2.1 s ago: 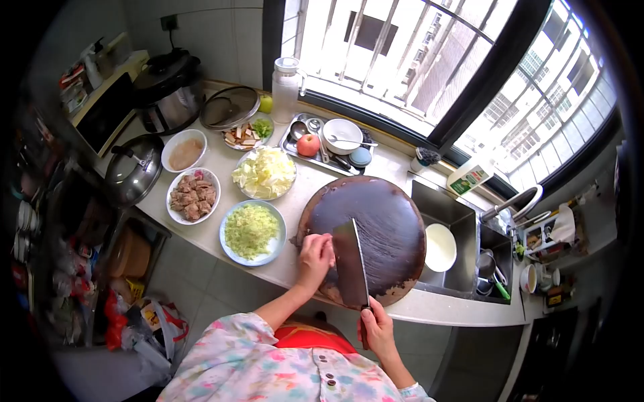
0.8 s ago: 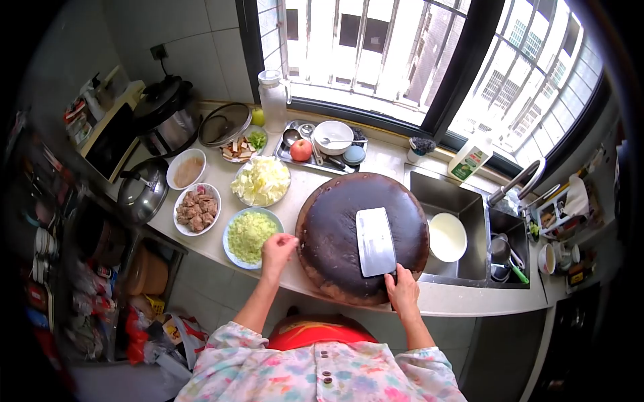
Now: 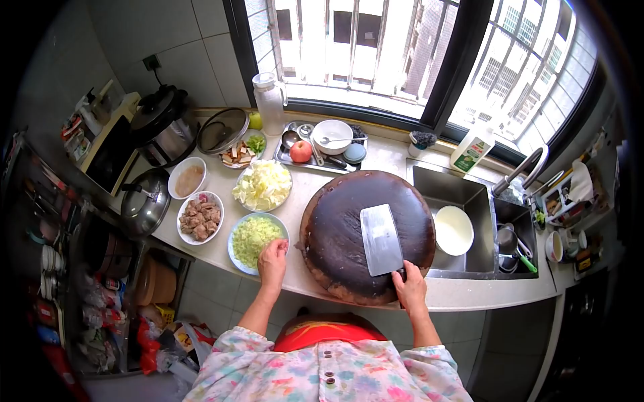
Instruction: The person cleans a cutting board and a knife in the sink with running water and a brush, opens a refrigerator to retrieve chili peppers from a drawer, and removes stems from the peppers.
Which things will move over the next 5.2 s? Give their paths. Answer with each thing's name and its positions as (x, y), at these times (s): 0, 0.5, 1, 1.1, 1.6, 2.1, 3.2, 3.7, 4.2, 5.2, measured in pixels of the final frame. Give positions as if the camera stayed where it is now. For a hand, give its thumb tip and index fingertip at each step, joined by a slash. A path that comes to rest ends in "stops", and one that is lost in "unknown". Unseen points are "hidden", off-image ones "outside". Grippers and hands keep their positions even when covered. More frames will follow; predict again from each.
cleaver with wooden handle: (382, 244) (383, 244) (382, 244) (382, 244) (383, 244) (388, 243) (398, 240) hidden hidden (402, 233)
cream-white bowl: (452, 230) (452, 230) (452, 230) (452, 230) (452, 230) (452, 230) (447, 228) (479, 239) (507, 249) (515, 248)
left hand: (282, 248)/(284, 243) (283, 248)/(286, 241) (289, 250)/(287, 247) (289, 250)/(287, 248) (272, 256)/(272, 249) (312, 256)/(304, 247) (354, 260)/(341, 252) unknown

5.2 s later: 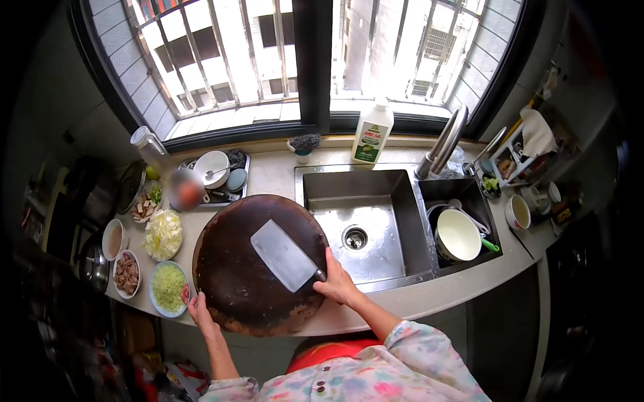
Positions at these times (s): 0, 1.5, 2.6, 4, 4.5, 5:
cleaver with wooden handle: (287, 258) (387, 215) hidden (397, 228) (382, 227) (393, 223)
round wooden cutting board: (262, 264) (363, 231) (351, 228) (363, 233) stops
left hand: (198, 292)/(196, 294) (338, 240)/(313, 238) (408, 192)/(413, 193) (342, 224)/(339, 216) (345, 221)/(338, 213) (342, 221)/(335, 212)
right hand: (319, 282)/(332, 248) (394, 231)/(398, 232) (413, 186)/(400, 187) (408, 251)/(409, 244) (393, 246)/(395, 245) (403, 245)/(408, 243)

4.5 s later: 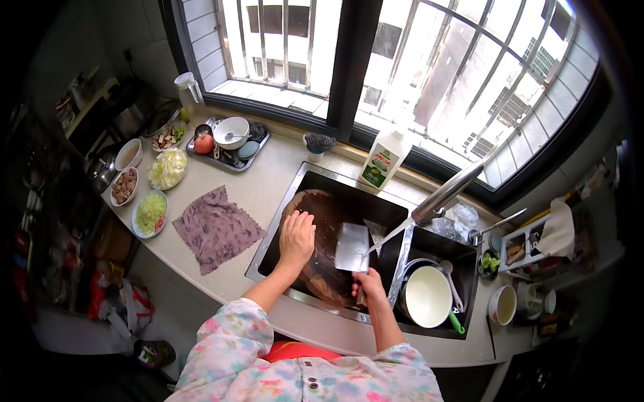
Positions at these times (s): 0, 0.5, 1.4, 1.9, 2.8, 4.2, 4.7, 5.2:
cleaver with wooden handle: (353, 251) (362, 251) (344, 243) (365, 244) (373, 258) (351, 246) (359, 260) (357, 258)
pink dish brush: (449, 275) (449, 275) (449, 275) (449, 275) (449, 275) (368, 244) (379, 245) (378, 252)
left hand: (314, 227)/(310, 216) (309, 225)/(307, 214) (309, 226)/(309, 216) (369, 232)/(369, 231) (364, 259)/(366, 256) (345, 249)/(349, 244) (352, 260)/(356, 258) (337, 276)/(346, 271)
right hand: (353, 274)/(356, 274) (361, 278)/(367, 278) (352, 265)/(357, 268) (359, 277)/(369, 267) (436, 277)/(433, 276) (377, 273)/(381, 259) (380, 268)/(386, 257) (388, 289)/(393, 273)

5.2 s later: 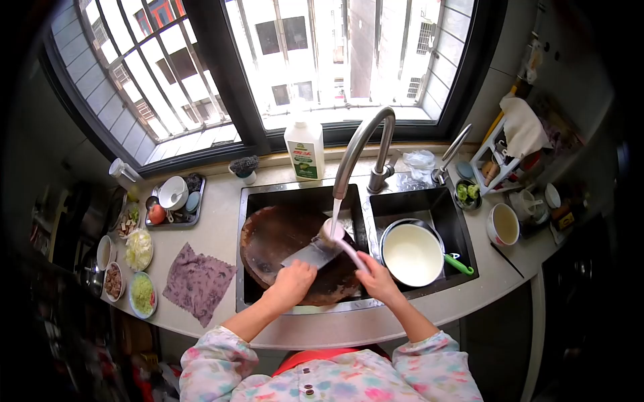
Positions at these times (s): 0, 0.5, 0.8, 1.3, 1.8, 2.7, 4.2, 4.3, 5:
cleaver with wooden handle: (315, 255) (311, 265) (304, 267) (234, 239) (207, 280) stops
pink dish brush: (337, 239) (311, 254) (336, 239) (299, 232) (290, 255) (259, 223) (273, 220) (281, 234) (316, 247)
left hand: (304, 280)/(311, 272) (302, 291)/(306, 283) (290, 287)/(285, 280) (228, 271)/(230, 273) (212, 303)/(215, 305) (234, 245)/(239, 242) (253, 245)/(237, 241) stops
right hand: (359, 271)/(359, 253) (339, 284)/(334, 263) (359, 262)/(354, 247) (320, 259)/(318, 244) (317, 266)/(308, 257) (281, 239)/(271, 227) (280, 236)/(278, 224) (290, 251)/(287, 238) (326, 263)/(322, 249)

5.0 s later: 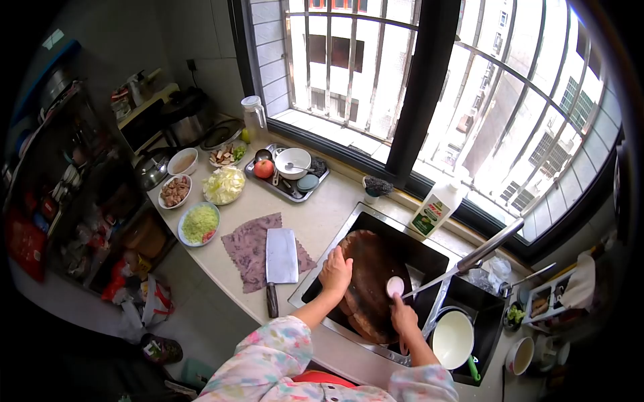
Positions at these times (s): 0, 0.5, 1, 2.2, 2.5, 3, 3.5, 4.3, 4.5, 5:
pink dish brush: (395, 290) (402, 287) (403, 297) (376, 303) (374, 248) (417, 303) (426, 307) (405, 299) (397, 263) (416, 300)
left hand: (351, 260)/(338, 247) (350, 259)/(339, 247) (349, 259)/(339, 247) (345, 253)/(339, 248) (345, 257)/(340, 250) (375, 259)/(371, 240) (405, 307)/(412, 295) (371, 284)/(371, 267) (368, 282)/(369, 267) (383, 265)/(380, 249)
right hand: (393, 308)/(397, 295) (399, 300)/(402, 292) (399, 313)/(401, 305) (377, 329)/(375, 309) (370, 267)/(372, 252) (402, 316)/(412, 308) (410, 316)/(417, 311) (397, 323)/(399, 305) (385, 282)/(392, 269) (402, 317)/(410, 308)

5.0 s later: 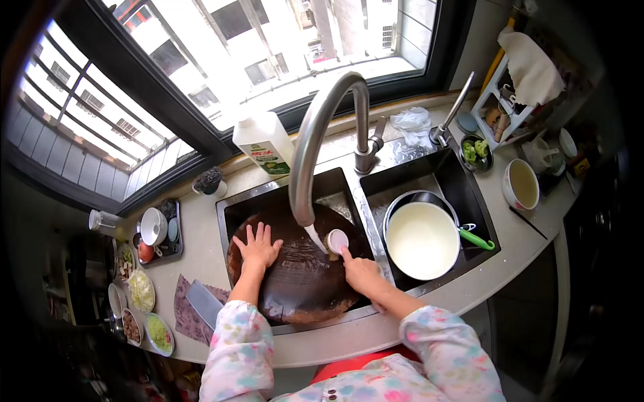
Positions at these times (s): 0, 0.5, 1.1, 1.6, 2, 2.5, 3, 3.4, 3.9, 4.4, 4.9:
cleaver with wooden handle: (205, 306) (205, 306) (205, 306) (205, 306) (205, 306) (205, 306) (205, 306) (205, 306) (211, 310) (195, 306) (286, 278)
pink dish brush: (339, 244) (348, 238) (317, 279) (345, 235) (347, 225) (447, 189) (438, 190) stops
left hand: (280, 240)/(266, 226) (335, 246)/(333, 227) (281, 288)/(263, 265) (377, 293)/(370, 274) (313, 227)/(319, 230) (274, 238)/(287, 253) (307, 218)/(317, 228) (281, 297)/(271, 283) (238, 345)/(220, 343) (206, 349)/(214, 338) (268, 345)/(279, 337)
right hand: (346, 266)/(347, 249) (347, 255)/(353, 244) (333, 305)/(329, 283) (354, 259)/(355, 242) (363, 253)/(360, 231) (457, 209)/(456, 195) (412, 202)/(412, 186) (364, 123)/(362, 116) (375, 128)/(378, 126) (325, 259)/(322, 257) (294, 321)/(291, 308)

